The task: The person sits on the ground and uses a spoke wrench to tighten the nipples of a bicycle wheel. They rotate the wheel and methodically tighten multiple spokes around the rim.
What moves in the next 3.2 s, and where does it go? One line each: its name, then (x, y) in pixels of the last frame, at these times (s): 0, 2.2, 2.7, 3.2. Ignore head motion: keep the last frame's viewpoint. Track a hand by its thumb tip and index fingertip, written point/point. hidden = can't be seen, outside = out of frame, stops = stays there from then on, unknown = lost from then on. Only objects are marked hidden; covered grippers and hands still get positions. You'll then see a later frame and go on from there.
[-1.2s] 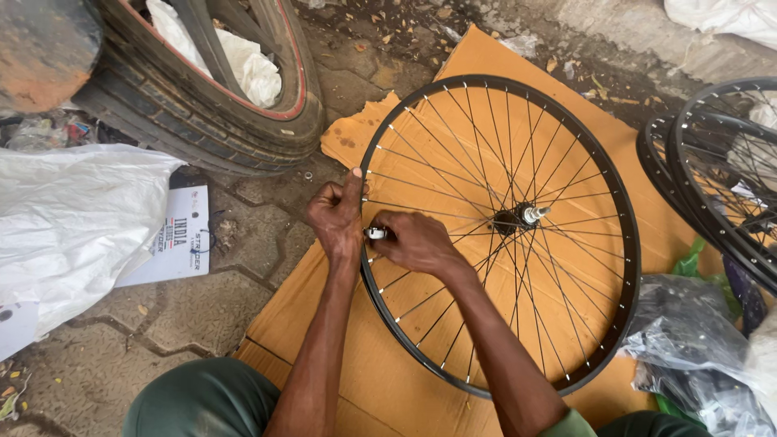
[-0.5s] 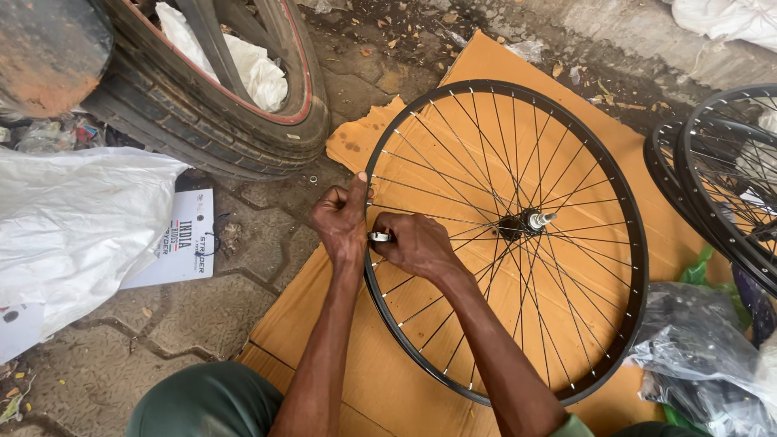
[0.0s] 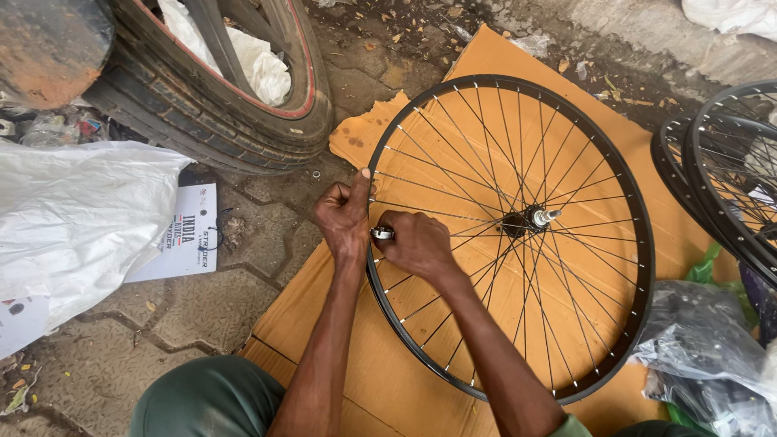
small round silver spoke wrench: (381, 233) (382, 213) (383, 209) (373, 221)
right hand: (379, 245)/(385, 234) (380, 235)/(387, 215) (387, 217)/(390, 206) (371, 237)/(383, 224)

